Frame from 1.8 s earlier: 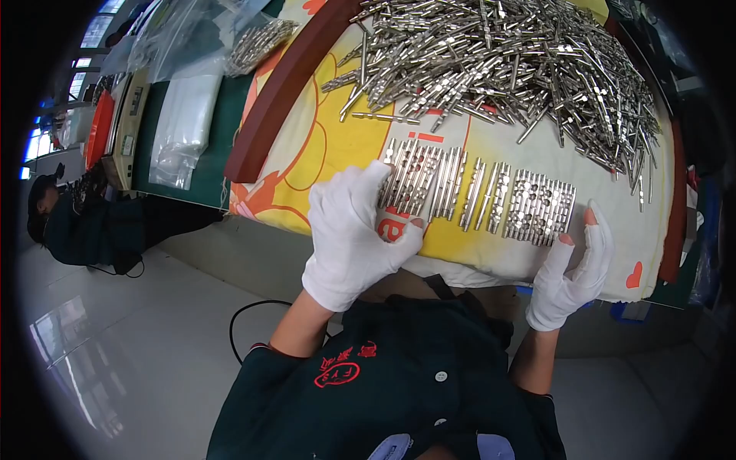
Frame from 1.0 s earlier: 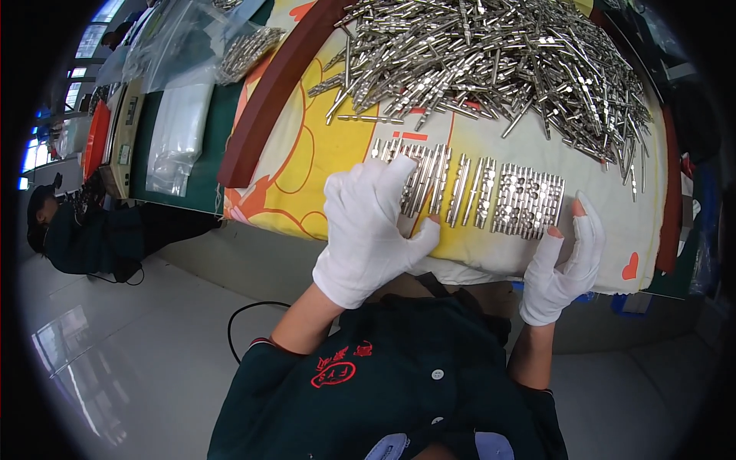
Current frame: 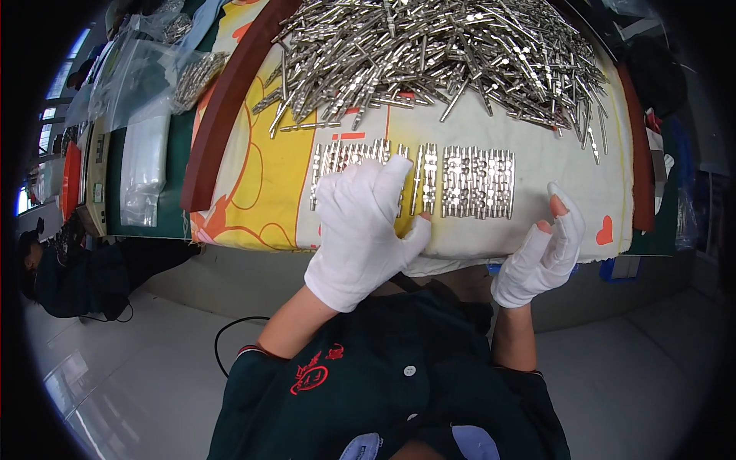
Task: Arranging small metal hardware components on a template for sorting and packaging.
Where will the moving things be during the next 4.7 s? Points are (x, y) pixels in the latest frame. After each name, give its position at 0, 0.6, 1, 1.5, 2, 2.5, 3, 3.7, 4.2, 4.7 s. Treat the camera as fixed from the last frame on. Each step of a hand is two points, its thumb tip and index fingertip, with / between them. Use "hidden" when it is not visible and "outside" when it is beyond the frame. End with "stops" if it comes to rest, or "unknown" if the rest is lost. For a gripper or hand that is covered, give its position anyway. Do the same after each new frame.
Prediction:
row of metal pins: (413, 179) (414, 179) (417, 179) (418, 180) (420, 180) (419, 180) (423, 179) (393, 182) (379, 174) (374, 174)
left hand: (407, 218)/(405, 163) (427, 222)/(433, 162) (434, 222)/(445, 163) (449, 220)/(458, 163) (464, 224)/(476, 165) (476, 223)/(489, 164) (393, 216)/(397, 162) (358, 259)/(392, 161) (321, 222)/(317, 150) (286, 201)/(295, 179)
right hand: (537, 223)/(552, 195) (534, 222)/(551, 196) (532, 221)/(549, 195) (533, 220)/(549, 195) (535, 224)/(550, 200) (539, 225)/(553, 203) (510, 221)/(526, 177) (424, 262)/(406, 164) (410, 269)/(387, 162) (392, 271)/(353, 166)

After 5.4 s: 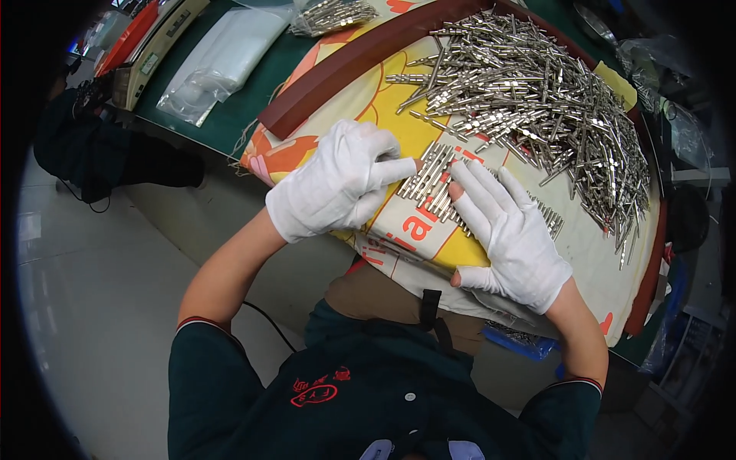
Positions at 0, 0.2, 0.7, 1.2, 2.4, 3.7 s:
row of metal pins: (474, 199) (475, 199) (485, 206) (488, 211) (493, 216) (493, 220)
left hand: (374, 181)/(414, 168) (374, 181)/(413, 169) (365, 180)/(410, 166) (360, 181)/(410, 163) (357, 183)/(407, 161) (355, 189)/(403, 168)
right hand: (443, 286)/(454, 184) (447, 290)/(456, 186) (516, 306)/(561, 202) (455, 331)/(492, 242) (487, 324)/(532, 257) (498, 309)/(538, 262)

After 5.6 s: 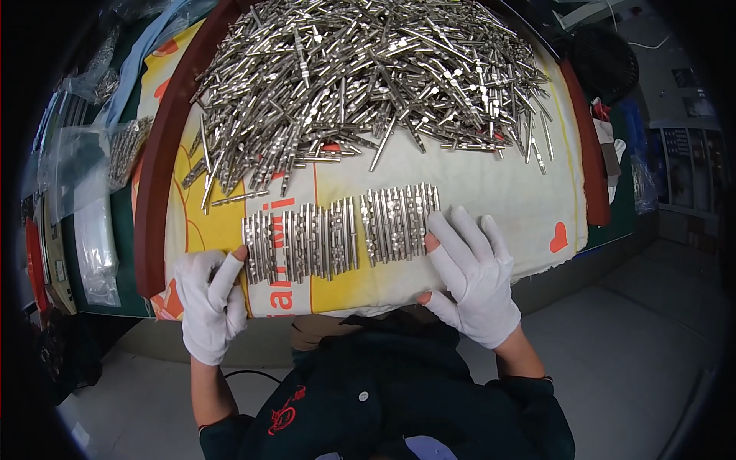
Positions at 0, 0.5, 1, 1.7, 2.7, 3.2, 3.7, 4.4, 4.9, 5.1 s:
right hand: (418, 300)/(427, 239) (424, 295)/(440, 233) (421, 296)/(438, 235) (447, 250)/(433, 168) (440, 248)/(444, 184) (446, 238)/(445, 179) (442, 239)/(440, 207) (413, 280)/(403, 236) (416, 287)/(417, 241) (421, 282)/(421, 238)

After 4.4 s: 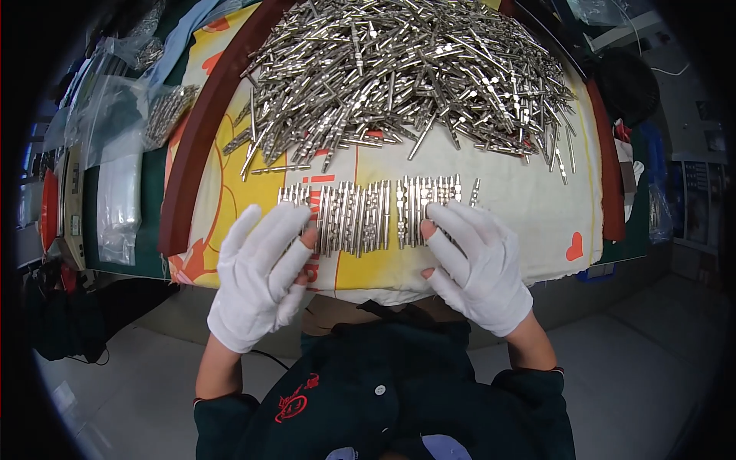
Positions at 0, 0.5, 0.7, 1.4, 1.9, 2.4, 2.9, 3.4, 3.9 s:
notched metal pin: hidden hidden hidden (415, 211) (415, 211) (411, 206) (412, 198) (450, 205) (439, 177)
left hand: (294, 277)/(312, 235) (403, 315)/(422, 248) (409, 312)/(428, 247) (398, 309)/(409, 241) (406, 316)/(420, 251) (406, 315)/(415, 249) (407, 312)/(414, 248) (438, 227)/(443, 210) (432, 186)/(437, 179)
right hand: (434, 271)/(432, 225) (436, 280)/(443, 233) (441, 275)/(447, 230) (479, 251)/(482, 224) (478, 248)/(481, 225) (446, 204)/(423, 179) (425, 180)/(417, 175) (460, 195)/(460, 190) (626, 170)/(639, 172)

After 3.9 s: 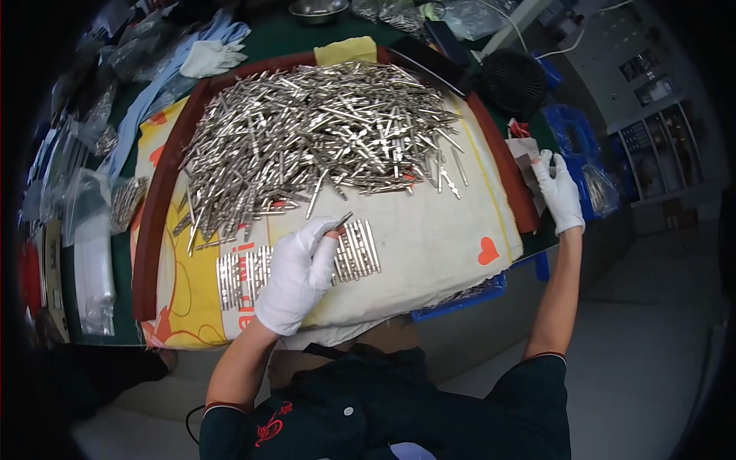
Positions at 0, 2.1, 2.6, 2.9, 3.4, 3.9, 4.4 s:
notched metal pin: (336, 227) (364, 254) (365, 264) (361, 254) (357, 251) (315, 252) (316, 262)
gray sanding block: (529, 171) (392, 252) (476, 176) (544, 167) (530, 181) stops
left hand: (329, 235)/(334, 228) (351, 267)/(354, 253) (352, 271)/(358, 259) (351, 264)/(358, 249) (346, 260)/(353, 247) (313, 269)/(307, 251) (252, 302)/(245, 277)
right hand: (528, 161)/(547, 157) (408, 252)/(384, 203) (478, 196)/(481, 145) (537, 168)/(551, 153) (538, 169)/(556, 164) (391, 267)/(396, 232) (370, 298)/(362, 256)

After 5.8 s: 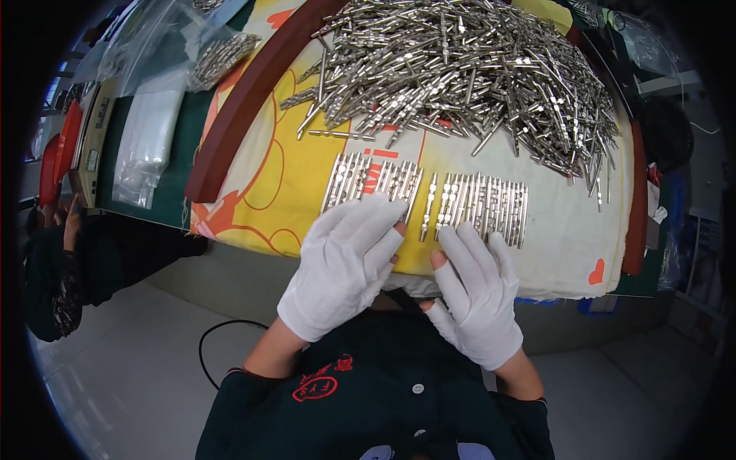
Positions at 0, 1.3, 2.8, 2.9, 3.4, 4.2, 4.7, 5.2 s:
row of metal pins: (425, 205) (431, 205) (413, 202) (413, 201) (424, 205) (430, 203) (443, 206) (428, 204)
left hand: (376, 258)/(401, 227) (357, 247)/(389, 220) (296, 189)/(354, 182) (291, 187)/(353, 180) (337, 193)/(400, 186) (334, 190)/(401, 186) (393, 200)/(443, 199) (437, 207)/(472, 206)
right hand: (425, 309)/(433, 255) (526, 263)/(546, 228) (556, 248)/(560, 232) unknown

